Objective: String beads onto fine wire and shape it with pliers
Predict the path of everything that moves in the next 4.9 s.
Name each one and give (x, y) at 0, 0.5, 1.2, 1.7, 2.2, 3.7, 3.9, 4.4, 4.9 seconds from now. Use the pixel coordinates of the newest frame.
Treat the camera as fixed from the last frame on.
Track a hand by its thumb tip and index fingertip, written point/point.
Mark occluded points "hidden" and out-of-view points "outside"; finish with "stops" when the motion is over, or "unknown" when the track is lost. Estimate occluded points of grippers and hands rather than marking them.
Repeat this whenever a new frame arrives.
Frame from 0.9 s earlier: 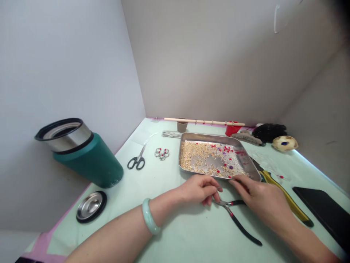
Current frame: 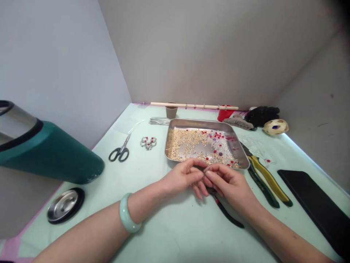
needle-nose pliers with black and red handles: (217, 199) (217, 199) (217, 199) (217, 199) (218, 197) (215, 178) (215, 179) (214, 178) (217, 180)
thin beaded silver wire piece: (205, 171) (206, 171) (209, 175) (202, 167) (199, 164) (200, 165) (201, 166) stops
left hand: (208, 173)/(208, 168) (198, 162)/(202, 163) (207, 178)/(208, 180) (204, 172)/(204, 175) (202, 167)/(203, 171) (202, 166)/(202, 173) (203, 167)/(203, 175) (203, 169)/(202, 176) (203, 171)/(202, 179)
right hand: (206, 171)/(206, 177) (212, 167)/(214, 174) (214, 167)/(216, 176) (214, 170)/(210, 174) (223, 201)/(220, 198) (214, 181)/(211, 189) (213, 182)/(211, 190) (213, 183)/(212, 189) (211, 184)/(214, 189)

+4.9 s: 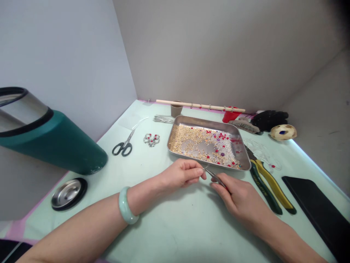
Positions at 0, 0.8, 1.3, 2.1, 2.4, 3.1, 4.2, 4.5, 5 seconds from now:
needle-nose pliers with black and red handles: (219, 180) (216, 174) (215, 177) (216, 179) (215, 176) (213, 174) stops
right hand: (213, 184)/(215, 189) (217, 178)/(212, 186) (215, 181)/(211, 186) (218, 184)/(215, 188) (216, 181)/(210, 183) (214, 180)/(214, 191) (213, 176)/(210, 189) (211, 173)/(208, 187) (214, 176)/(212, 191)

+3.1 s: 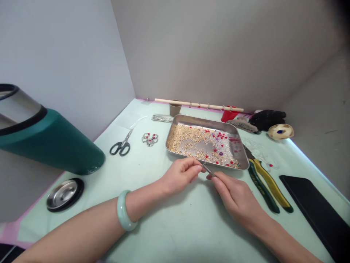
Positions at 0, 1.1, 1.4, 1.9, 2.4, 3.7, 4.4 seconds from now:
right hand: (213, 179)/(213, 190) (211, 176)/(208, 188) (209, 173)/(207, 186) (212, 176)/(210, 191) (210, 178)/(214, 194) (210, 178)/(213, 192) (209, 179)/(213, 191)

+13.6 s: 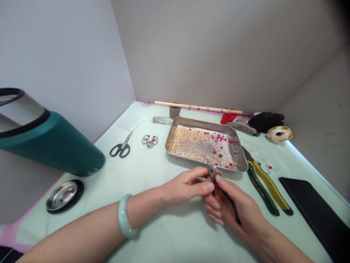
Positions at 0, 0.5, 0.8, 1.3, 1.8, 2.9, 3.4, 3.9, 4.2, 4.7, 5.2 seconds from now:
needle-nose pliers with black and red handles: (217, 184) (207, 181) (209, 188) (221, 219) (213, 240) (197, 177) (197, 175) (194, 173) stops
thin beaded silver wire piece: (185, 166) (174, 167) (174, 167) (174, 167) (172, 169) (216, 184) (208, 175) (216, 178) (211, 172) stops
left hand: (217, 184)/(223, 181) (210, 174)/(219, 182) (209, 177)/(217, 185) (227, 223)/(233, 236) outside (214, 194)/(209, 188) (214, 184)/(208, 189) (200, 178)/(198, 182) (194, 176)/(188, 182) stops
right hand: (214, 175)/(211, 194) (209, 181)/(204, 195) (227, 171)/(218, 190) (198, 178)/(195, 176) (185, 172)/(184, 175) (222, 177)/(222, 180) (210, 178)/(206, 181) (215, 171)/(211, 174) (212, 174)/(208, 176) (211, 172)/(209, 178) (212, 173)/(209, 179)

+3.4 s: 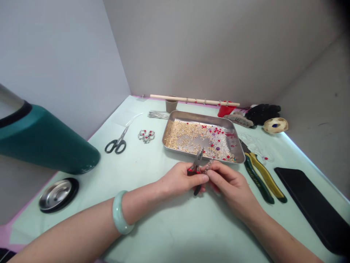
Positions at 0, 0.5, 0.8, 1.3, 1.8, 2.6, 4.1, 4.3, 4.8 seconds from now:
thin beaded silver wire piece: (207, 168) (214, 170) (209, 165) stops
left hand: (212, 177)/(206, 182) (199, 172)/(196, 176) (192, 170)/(186, 175) (190, 170)/(185, 175) (191, 171)/(185, 175) (192, 173)/(185, 178) (193, 176)/(186, 181) (192, 176)/(186, 181) (196, 177)/(187, 181)
right hand: (208, 171)/(204, 174) (214, 164)/(209, 167) (210, 167)/(206, 169) (210, 165)/(207, 170) (210, 166)/(207, 172) (210, 169)/(208, 173) (211, 173)/(212, 180) (210, 172)/(212, 180) (211, 169)/(210, 178)

